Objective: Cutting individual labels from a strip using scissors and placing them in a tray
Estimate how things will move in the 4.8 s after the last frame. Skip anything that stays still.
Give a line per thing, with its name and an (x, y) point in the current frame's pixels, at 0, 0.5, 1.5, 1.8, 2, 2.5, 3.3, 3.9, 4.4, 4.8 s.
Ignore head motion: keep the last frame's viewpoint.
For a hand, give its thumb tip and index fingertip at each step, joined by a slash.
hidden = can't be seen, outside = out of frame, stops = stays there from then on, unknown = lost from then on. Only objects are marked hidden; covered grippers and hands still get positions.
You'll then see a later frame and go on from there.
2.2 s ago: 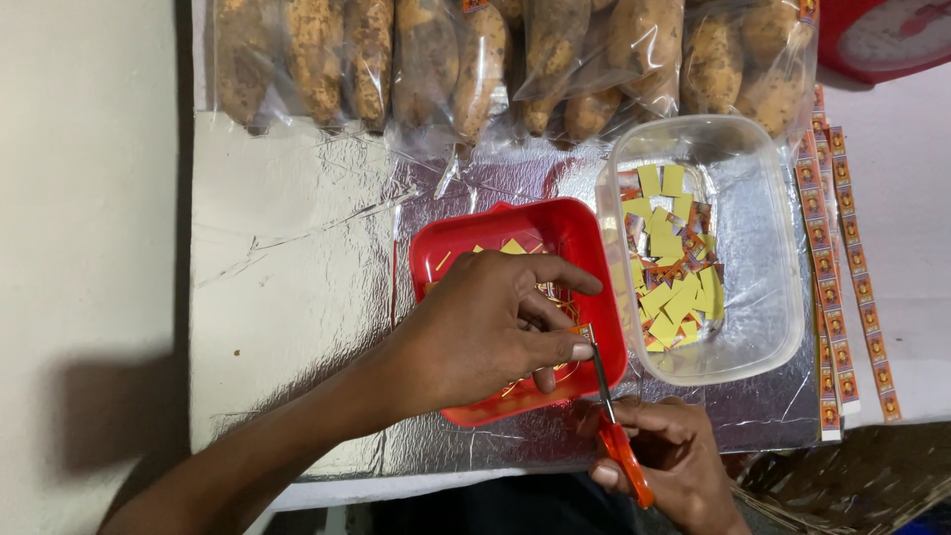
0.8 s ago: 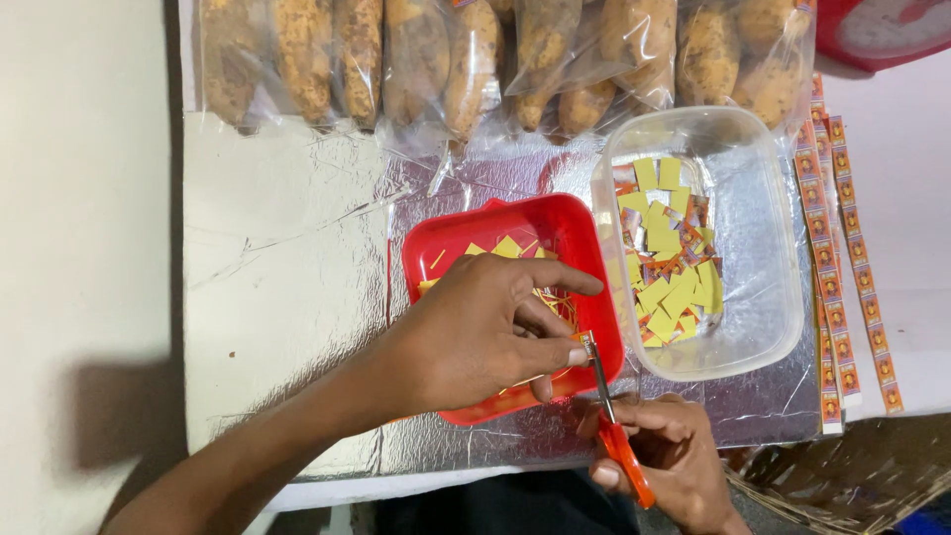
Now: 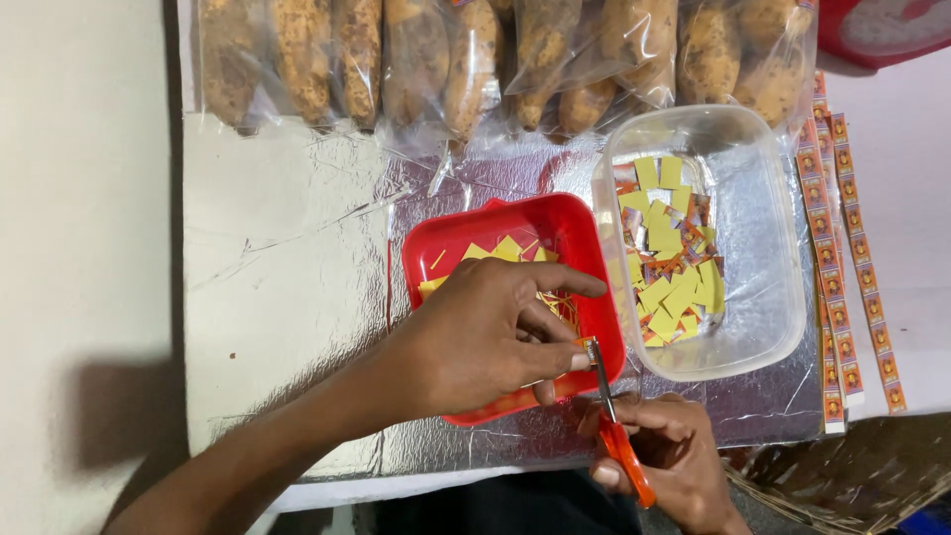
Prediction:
orange-handled scissors: (614, 431) (613, 430) (618, 425) (634, 439) (657, 445) (717, 443) (735, 427) stops
orange printed label strip: (514, 389) (517, 388) (513, 384) (415, 408) (416, 398) (568, 399) (659, 359) (651, 362) stops
left hand: (592, 360)/(608, 304) (591, 360)/(609, 301) (579, 350)/(596, 306) (578, 327)/(567, 320) (585, 310)/(587, 310) (658, 363)/(711, 309) (763, 349)/(829, 323) (745, 347)/(826, 330) (744, 350)/(824, 333) (745, 353)/(822, 339)
right hand: (588, 468)/(585, 439) (583, 468)/(580, 435) (596, 462)/(589, 440) (612, 482)/(610, 459) (635, 487)/(626, 463) (703, 479)/(681, 452) (720, 463)/(694, 426) (711, 459)/(691, 428) (700, 457)/(688, 425) (711, 459)/(692, 431)

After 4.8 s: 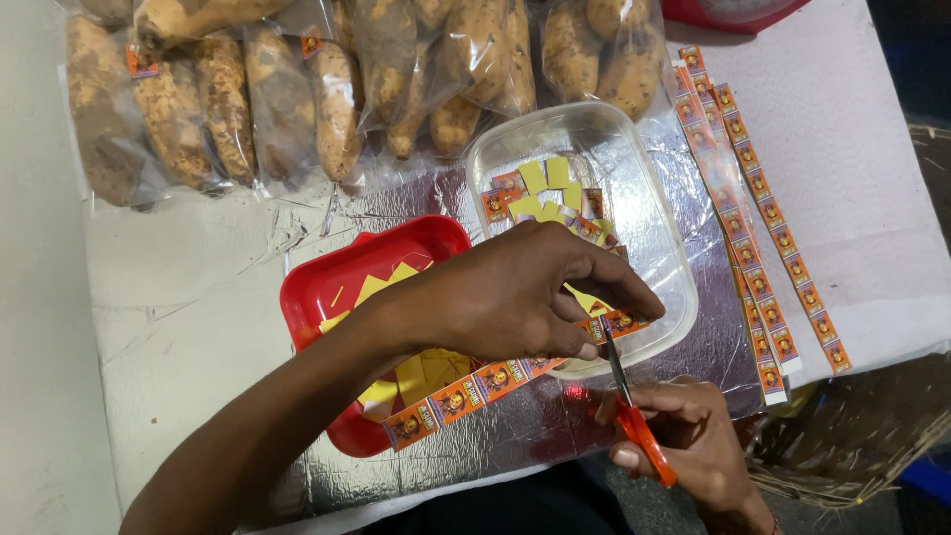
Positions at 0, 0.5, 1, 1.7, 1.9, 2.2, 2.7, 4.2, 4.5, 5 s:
orange-handled scissors: (630, 416) (628, 415) (630, 416) (630, 415) (629, 415) (628, 415) (629, 415) (635, 408) (630, 410) (548, 445)
orange printed label strip: (505, 376) (506, 375) (508, 379) (508, 379) (509, 382) (509, 383) (509, 382) (480, 367) (401, 391) (396, 350)
left hand: (591, 346)/(657, 321) (591, 348)/(657, 320) (589, 348)/(658, 324) (592, 349)/(659, 322) (594, 355)/(661, 328) (591, 351)/(662, 326) (588, 352)/(662, 326) (589, 323)/(609, 274) (494, 336)/(511, 285) (429, 367)/(429, 327)
right hand: (610, 452)/(599, 425) (604, 452)/(600, 424) (611, 450)/(600, 423) (606, 449)/(599, 423) (609, 449)/(601, 423) (605, 448)/(598, 421) (609, 449)/(598, 420) (615, 447)/(604, 415) (608, 445)/(599, 416) (519, 483)/(522, 457)

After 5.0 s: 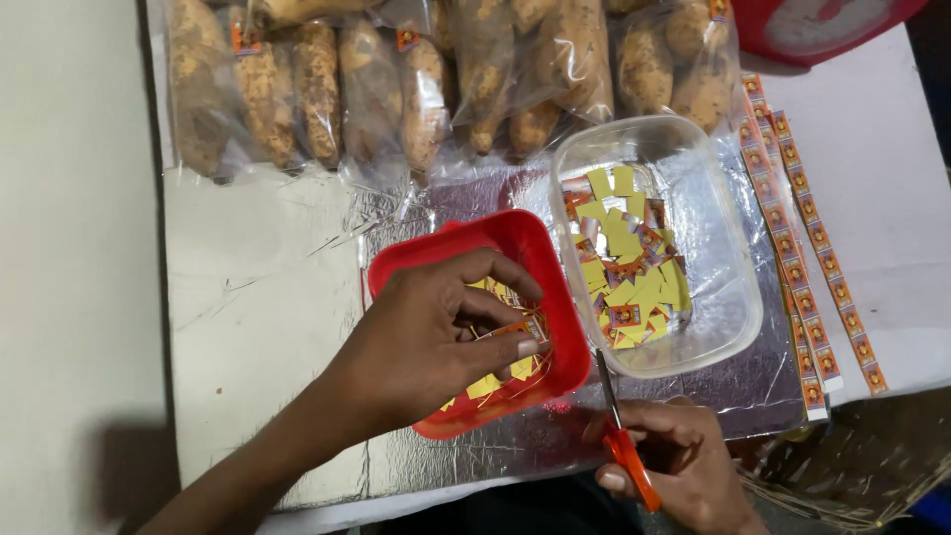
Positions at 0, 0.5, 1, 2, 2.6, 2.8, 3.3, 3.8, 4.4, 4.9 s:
orange-handled scissors: (620, 438) (594, 434) stops
orange printed label strip: (502, 330) (507, 350) (512, 346) (528, 341) (518, 346) (519, 347) (521, 351) stops
left hand: (537, 348)/(535, 311) (540, 363)/(546, 315) (545, 361)/(552, 307) (547, 355)/(545, 358) (548, 358)/(539, 379) (547, 359)/(540, 381) (548, 365)/(540, 384) (549, 366)/(539, 385) stops
right hand: (592, 473)/(590, 450) (573, 474)/(569, 452) (570, 473)/(579, 456) (572, 471)/(568, 447) (572, 475)/(569, 446) (573, 475)/(568, 444) (574, 474)/(569, 450) (569, 474)/(577, 459) (571, 475)/(571, 454) (572, 476)/(567, 449)

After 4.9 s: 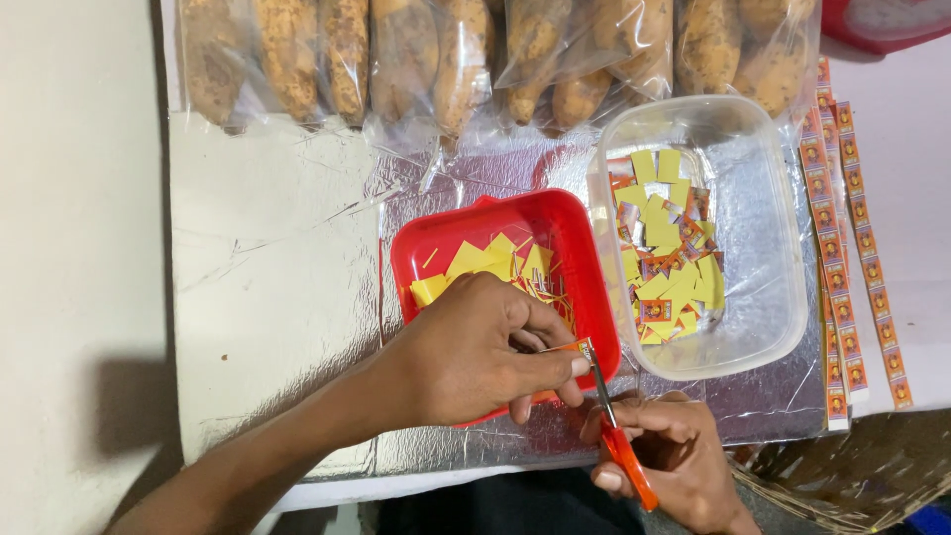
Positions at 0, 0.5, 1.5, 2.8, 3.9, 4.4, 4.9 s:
orange-handled scissors: (614, 434) (612, 432) (613, 432) (622, 430) (739, 425) (733, 421) (722, 423)
orange printed label strip: (559, 349) (560, 353) (561, 354) (499, 330) (664, 356) (661, 344) (654, 351)
left hand: (583, 367)/(574, 389) (586, 374)/(575, 396) (588, 375)/(578, 397) (575, 280)/(568, 272) (755, 345)/(821, 322) (750, 338)/(811, 309) (735, 342)/(804, 320)
right hand: (591, 475)/(586, 445) (589, 473)/(583, 440) (588, 473)/(586, 444) (604, 473)/(593, 442) (727, 464)/(701, 434) (720, 460)/(693, 427) (704, 461)/(688, 427)

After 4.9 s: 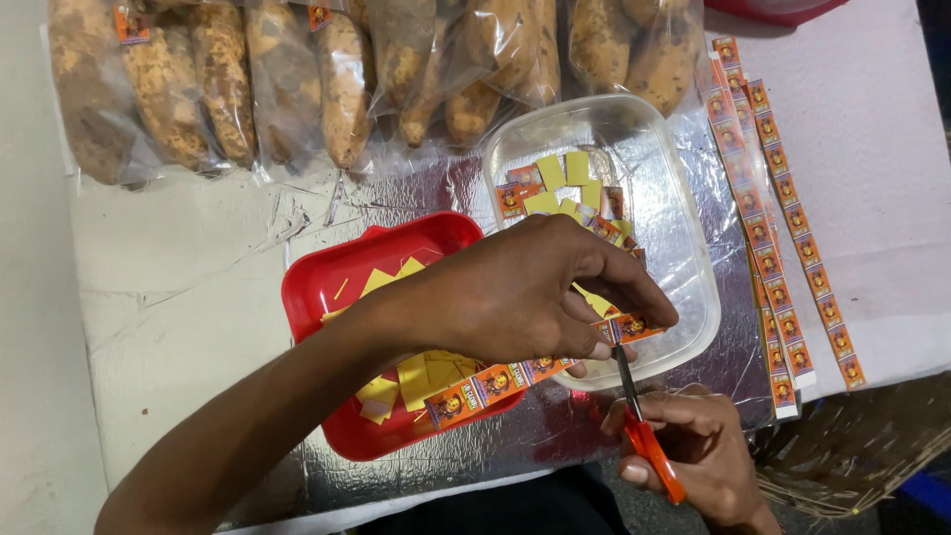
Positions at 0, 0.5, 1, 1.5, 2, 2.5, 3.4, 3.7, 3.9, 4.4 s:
left hand: (604, 354)/(668, 324) (593, 352)/(667, 328) (599, 351)/(667, 326) (591, 350)/(668, 328) (592, 355)/(668, 330) (591, 356)/(671, 334) (600, 364)/(670, 343) stops

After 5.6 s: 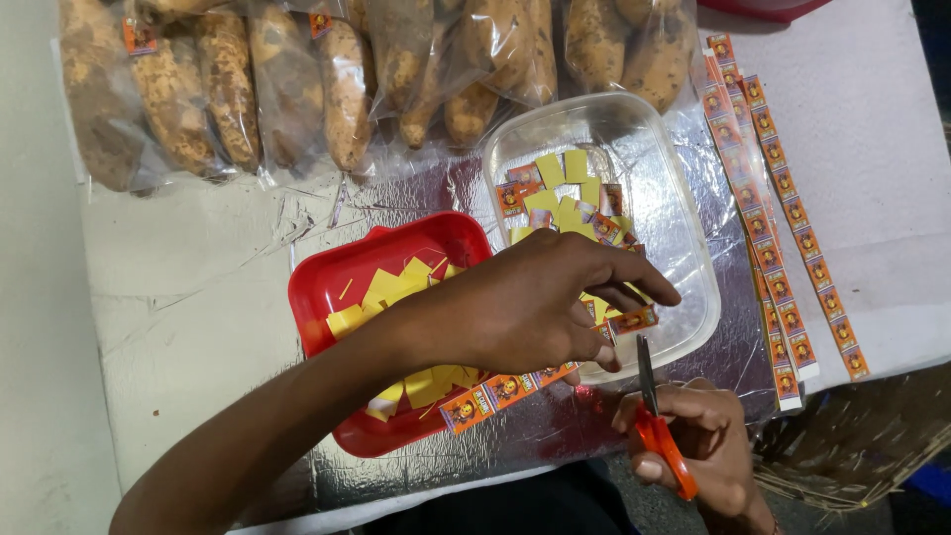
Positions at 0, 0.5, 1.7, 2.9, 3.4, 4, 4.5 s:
orange-handled scissors: (654, 424) (651, 413) (540, 451) (520, 443) stops
orange printed label strip: (523, 385) (542, 359) (395, 384) (380, 413) (380, 414) (377, 416) (378, 423)
left hand: (610, 354)/(672, 306) (647, 321)/(654, 268) (433, 374)/(453, 327) (430, 364)/(459, 300) (429, 369)/(464, 302) (429, 368)/(463, 301) (422, 385)/(473, 297)
right hand: (635, 466)/(625, 431) (630, 455)/(618, 425) (522, 492)/(514, 454) (497, 485)/(500, 462) (501, 479)/(498, 447) stops

